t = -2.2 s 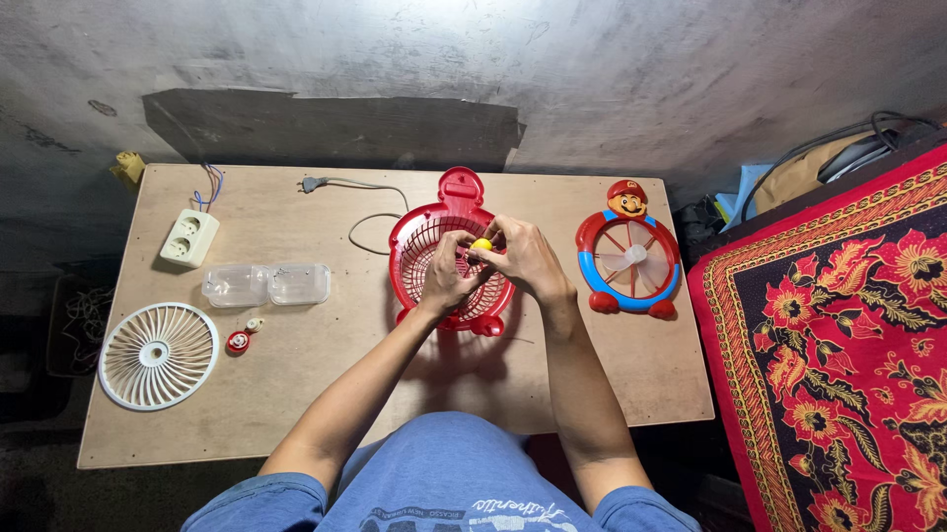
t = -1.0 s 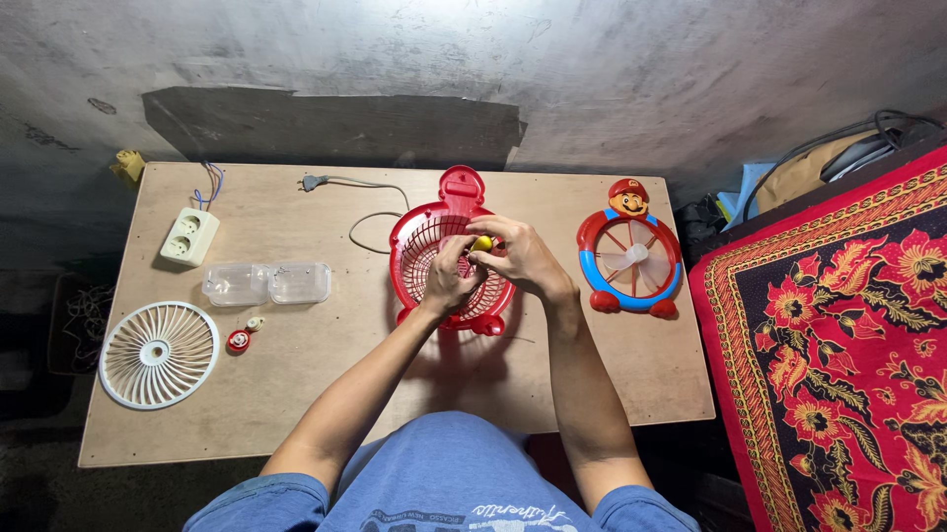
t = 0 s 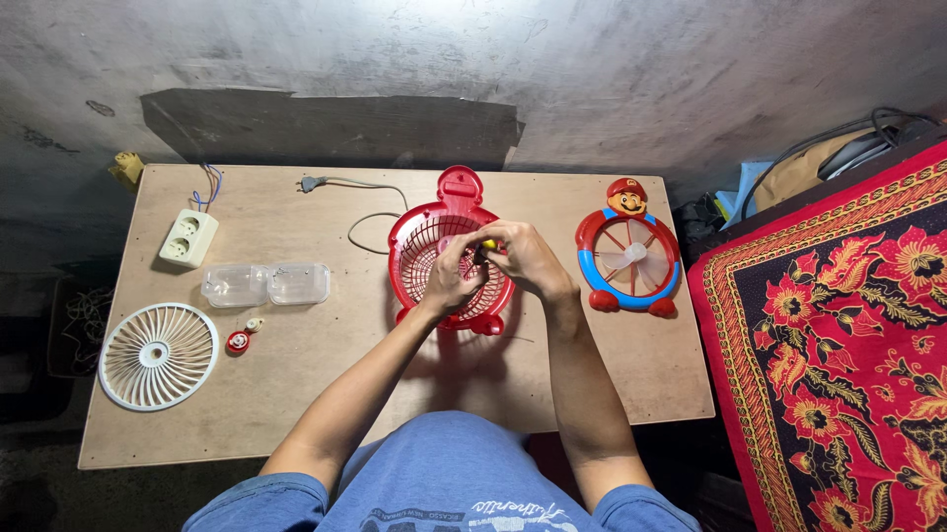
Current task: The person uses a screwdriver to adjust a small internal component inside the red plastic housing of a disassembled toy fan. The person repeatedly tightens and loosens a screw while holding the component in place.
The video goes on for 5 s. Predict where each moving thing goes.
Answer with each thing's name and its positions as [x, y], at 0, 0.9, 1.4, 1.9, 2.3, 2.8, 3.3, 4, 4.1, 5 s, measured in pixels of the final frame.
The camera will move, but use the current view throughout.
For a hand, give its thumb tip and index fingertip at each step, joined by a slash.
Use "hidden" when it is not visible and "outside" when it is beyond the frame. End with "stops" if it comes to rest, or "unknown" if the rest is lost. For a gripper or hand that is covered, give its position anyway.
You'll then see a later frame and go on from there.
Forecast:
right hand: [481, 252]/[469, 234] [479, 250]/[485, 236] [477, 253]/[471, 223] [478, 238]/[490, 232] [484, 257]/[471, 232] [474, 248]/[490, 239] [481, 253]/[476, 235] [480, 252]/[471, 234] [478, 254]/[482, 236] [477, 249]/[495, 238]

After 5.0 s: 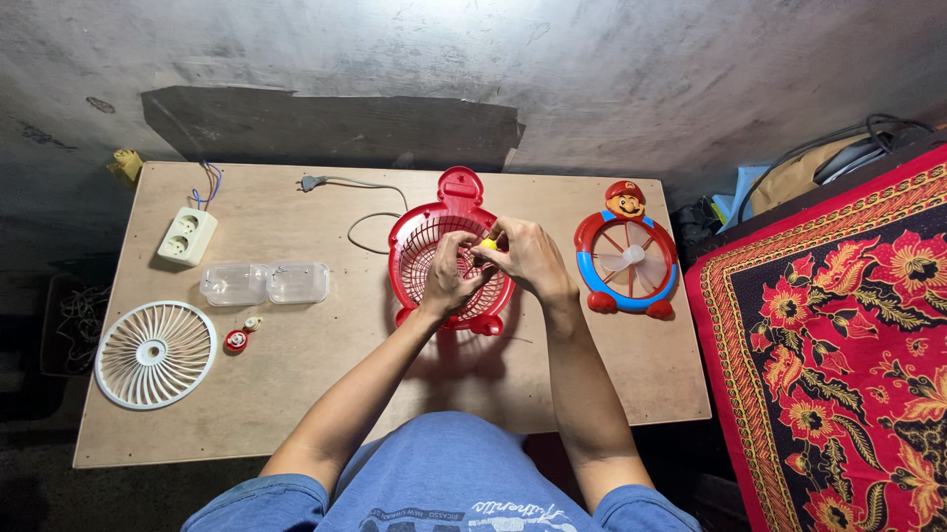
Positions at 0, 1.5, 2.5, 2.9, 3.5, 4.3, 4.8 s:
right hand: [477, 250]/[494, 240] [479, 254]/[478, 235] [474, 253]/[491, 239] [478, 254]/[466, 232] [476, 253]/[477, 227] [477, 245]/[481, 223] [478, 243]/[497, 237]

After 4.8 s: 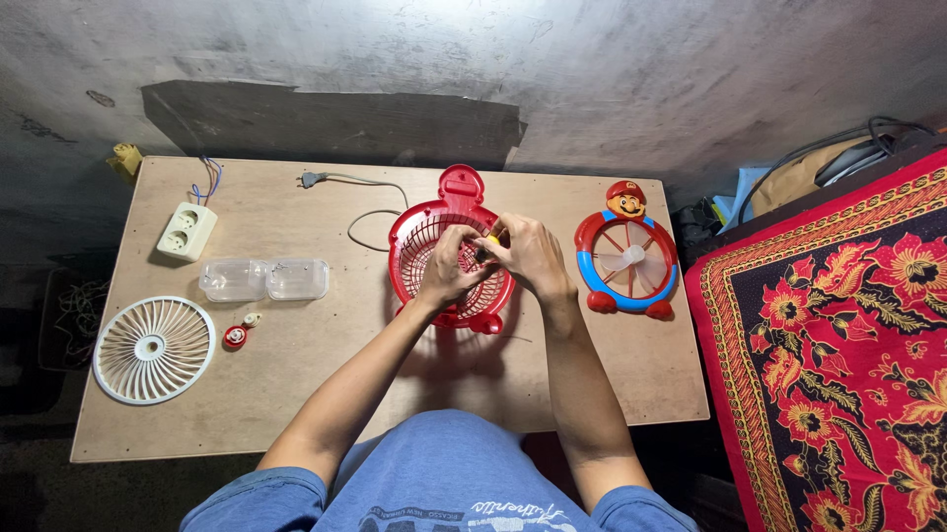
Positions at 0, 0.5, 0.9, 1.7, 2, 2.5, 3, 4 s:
yellow and black screwdriver: [488, 244] [486, 244] [486, 244] [476, 254] [474, 253] [468, 249] [457, 225] [427, 230]
red plastic fan housing: [453, 260] [453, 260] [453, 260] [453, 260] [453, 260] [436, 262] [434, 243] [433, 253]
left hand: [495, 265]/[476, 236] [485, 264]/[486, 229] [486, 260]/[472, 237] [474, 268]/[467, 256] [472, 277]/[469, 254] [437, 282]/[439, 248] [405, 251]/[403, 223] [428, 249]/[422, 227]
right hand: [480, 241]/[499, 235] [485, 248]/[478, 227] [477, 242]/[500, 235] [464, 255]/[485, 241] [469, 268]/[459, 229] [452, 254]/[460, 234] [442, 226]/[448, 208] [398, 230]/[427, 215]

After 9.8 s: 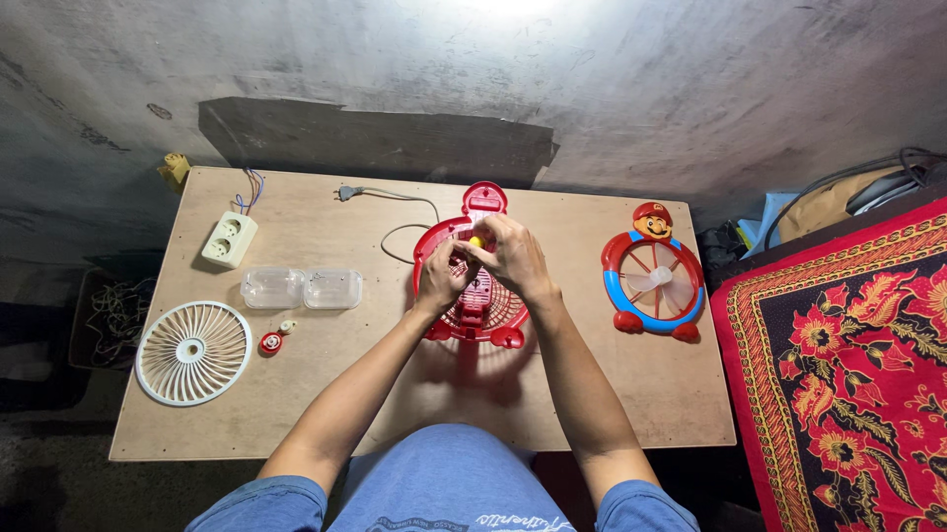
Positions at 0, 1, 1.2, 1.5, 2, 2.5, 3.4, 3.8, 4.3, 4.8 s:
right hand: [461, 245]/[479, 231] [471, 264]/[460, 233] [471, 254]/[468, 239] [463, 251]/[485, 240] [471, 249]/[481, 238] [470, 261]/[464, 231] [466, 256]/[462, 229] [470, 254]/[474, 240] [469, 255]/[462, 225] [464, 243]/[488, 239]

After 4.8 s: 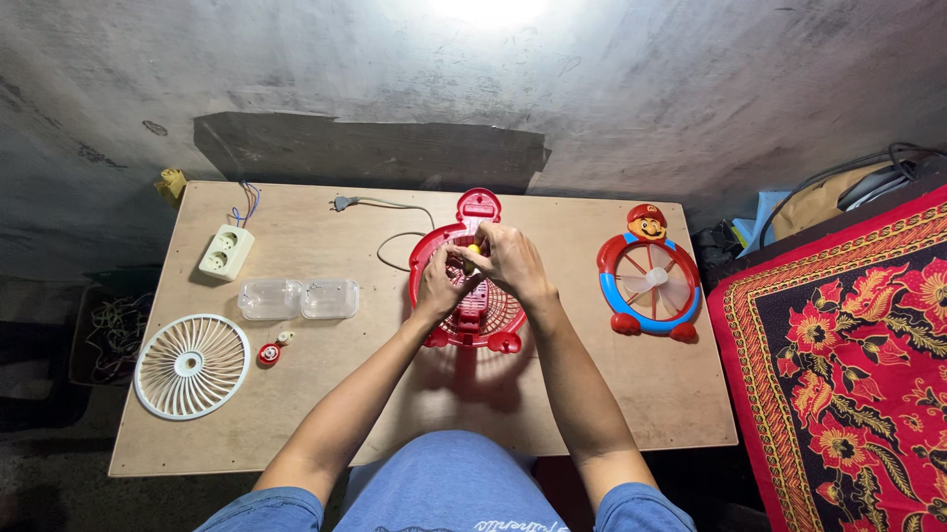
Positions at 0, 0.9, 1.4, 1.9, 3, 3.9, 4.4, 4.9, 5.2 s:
right hand: [457, 250]/[481, 245] [455, 252]/[481, 247] [465, 259]/[459, 243] [463, 254]/[467, 226] [466, 262]/[457, 243] [463, 264]/[450, 236] [459, 256]/[472, 238] [462, 255]/[468, 242] [457, 251]/[478, 241]

